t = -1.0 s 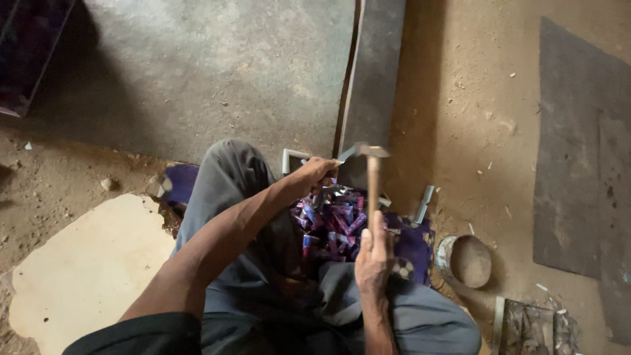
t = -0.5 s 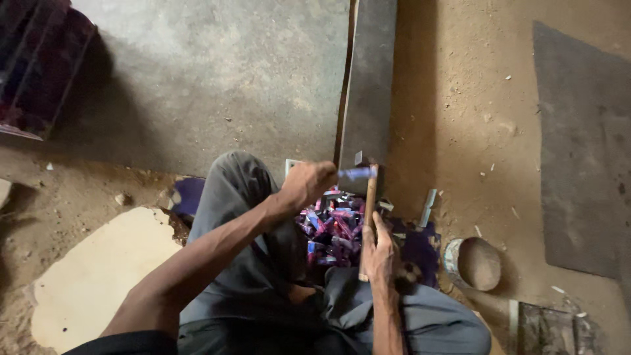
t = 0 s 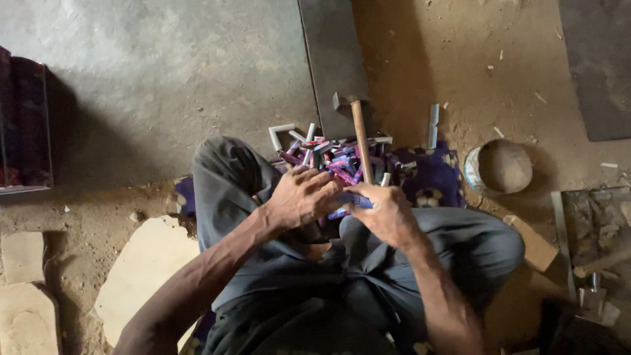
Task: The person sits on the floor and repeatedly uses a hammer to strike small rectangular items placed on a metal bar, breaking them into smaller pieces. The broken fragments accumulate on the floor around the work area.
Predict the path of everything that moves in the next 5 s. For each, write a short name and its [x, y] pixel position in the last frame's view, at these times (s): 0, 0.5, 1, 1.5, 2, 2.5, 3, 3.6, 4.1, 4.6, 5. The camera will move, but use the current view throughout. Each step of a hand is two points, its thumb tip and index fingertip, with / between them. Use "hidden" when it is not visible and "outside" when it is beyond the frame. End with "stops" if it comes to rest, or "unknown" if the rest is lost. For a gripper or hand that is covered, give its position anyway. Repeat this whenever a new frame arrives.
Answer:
wooden-handled hammer: [362, 144] [363, 145] [361, 138] [377, 141] [379, 133] [403, 125] [375, 141] [387, 124] [379, 124] [384, 143] [385, 153]
purple and silver bent metal strip: [352, 200] [361, 198] [351, 173] [338, 112] [339, 113] [333, 109] [333, 108] [344, 119] stops
left hand: [337, 206]/[336, 189] [355, 216]/[360, 183] [345, 185]/[355, 181] [331, 117]/[332, 133] [330, 116]/[330, 131] [328, 120]/[328, 115] [330, 120]/[330, 120] [342, 131]/[335, 131] [340, 129]/[334, 132] [339, 130]/[333, 133] [339, 136]/[333, 127]
right hand: [346, 207]/[349, 189] [358, 207]/[353, 190] [363, 178]/[364, 170] [378, 173]/[386, 153] [388, 177]/[393, 150] [403, 178]/[415, 152] [387, 179]/[391, 154] [393, 175]/[400, 149] [389, 170]/[391, 143] [393, 182]/[396, 158] [392, 191]/[397, 165]

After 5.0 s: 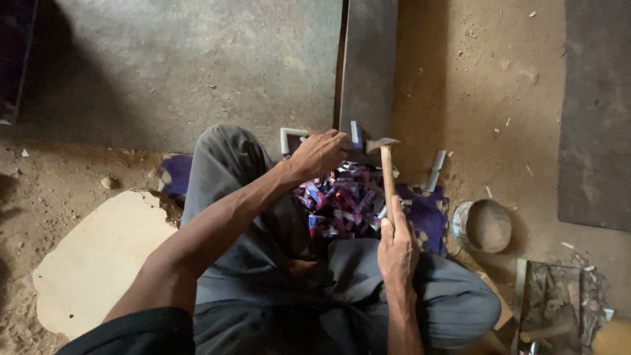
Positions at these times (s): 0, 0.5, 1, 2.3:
wooden-handled hammer: [388, 182] [399, 176] [387, 164] [417, 163]
purple and silver bent metal strip: [355, 139] [352, 118] [351, 120] [364, 141]
left hand: [349, 153]/[345, 142] [348, 108]/[321, 123] [346, 112]/[321, 127] [355, 155]/[343, 147]
right hand: [386, 221]/[397, 197] [392, 221]/[406, 201] [385, 208]/[394, 187] [419, 199]/[430, 176]

